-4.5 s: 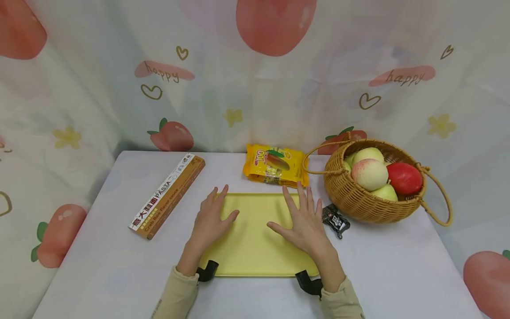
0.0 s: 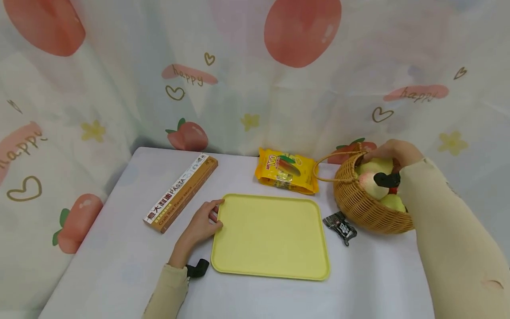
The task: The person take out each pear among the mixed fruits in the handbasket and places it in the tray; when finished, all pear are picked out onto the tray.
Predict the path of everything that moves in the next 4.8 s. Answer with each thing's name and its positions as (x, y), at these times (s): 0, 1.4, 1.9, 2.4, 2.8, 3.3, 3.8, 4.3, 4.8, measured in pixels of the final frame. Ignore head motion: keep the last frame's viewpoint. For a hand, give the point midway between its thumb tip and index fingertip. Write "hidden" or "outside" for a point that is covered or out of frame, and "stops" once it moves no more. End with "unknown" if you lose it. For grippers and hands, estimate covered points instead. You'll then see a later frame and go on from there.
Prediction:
yellow-green pear: (376, 166) (375, 158) (372, 160) (351, 166) (324, 173) (285, 187) (257, 199) (245, 201) (243, 203)
right hand: (381, 160) (384, 153) (377, 153) (356, 161) (330, 171) (291, 185) (262, 197) (251, 199) (250, 200)

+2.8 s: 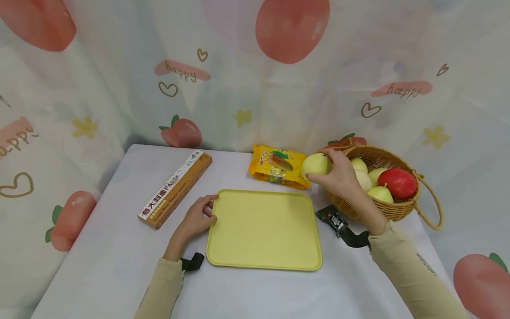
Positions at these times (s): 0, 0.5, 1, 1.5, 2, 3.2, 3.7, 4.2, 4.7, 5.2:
yellow-green pear: (316, 167) (279, 182) (251, 194) (239, 196) stops
yellow-green pear: (379, 195) (379, 195) (379, 195) (379, 195) (379, 195) (379, 195) (379, 195) (379, 195) (381, 193) (384, 176)
right hand: (321, 165) (284, 180) (256, 192) (245, 194) (244, 195) (321, 170) (365, 170) (388, 179) (393, 182) (402, 162)

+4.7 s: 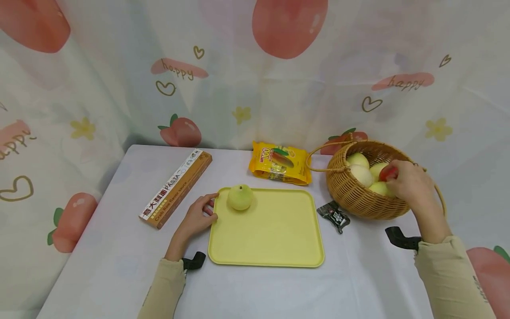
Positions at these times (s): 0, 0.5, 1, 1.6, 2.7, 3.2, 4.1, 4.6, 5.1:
yellow-green pear: (382, 189) (386, 171) (382, 170) (380, 167) (371, 166) (365, 163) (315, 177) (293, 189) (282, 196)
right hand: (395, 177) (404, 157) (391, 152) (386, 160) (381, 158) (374, 156) (326, 173) (303, 184) (292, 192)

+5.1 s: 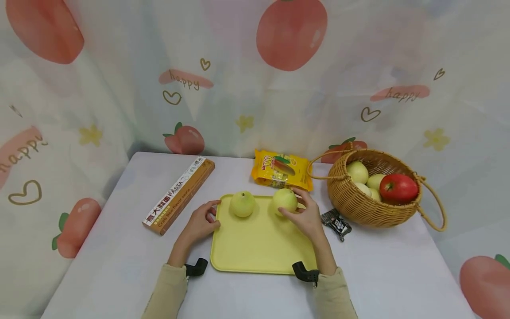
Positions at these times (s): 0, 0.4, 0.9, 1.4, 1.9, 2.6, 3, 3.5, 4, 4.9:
yellow-green pear: (284, 202) (281, 202) (273, 206) (267, 207) stops
right hand: (294, 198) (292, 199) (282, 203) (276, 204) (277, 202) (286, 198) (300, 187) (328, 173) (361, 153) (365, 165)

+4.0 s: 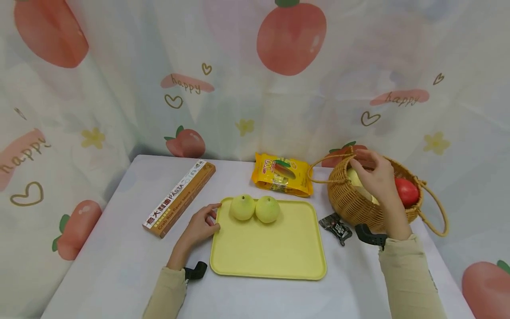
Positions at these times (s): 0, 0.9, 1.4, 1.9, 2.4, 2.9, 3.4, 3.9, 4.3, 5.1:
yellow-green pear: (356, 177) (356, 177) (357, 175) (358, 172) (359, 173) (362, 168) (363, 165) (362, 165) (349, 166) (300, 197)
right hand: (361, 156) (365, 169) unknown

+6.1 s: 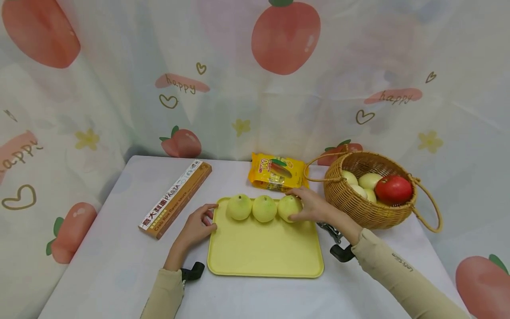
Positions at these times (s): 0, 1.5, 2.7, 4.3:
right hand: (296, 206) (306, 187) (354, 163) (352, 180)

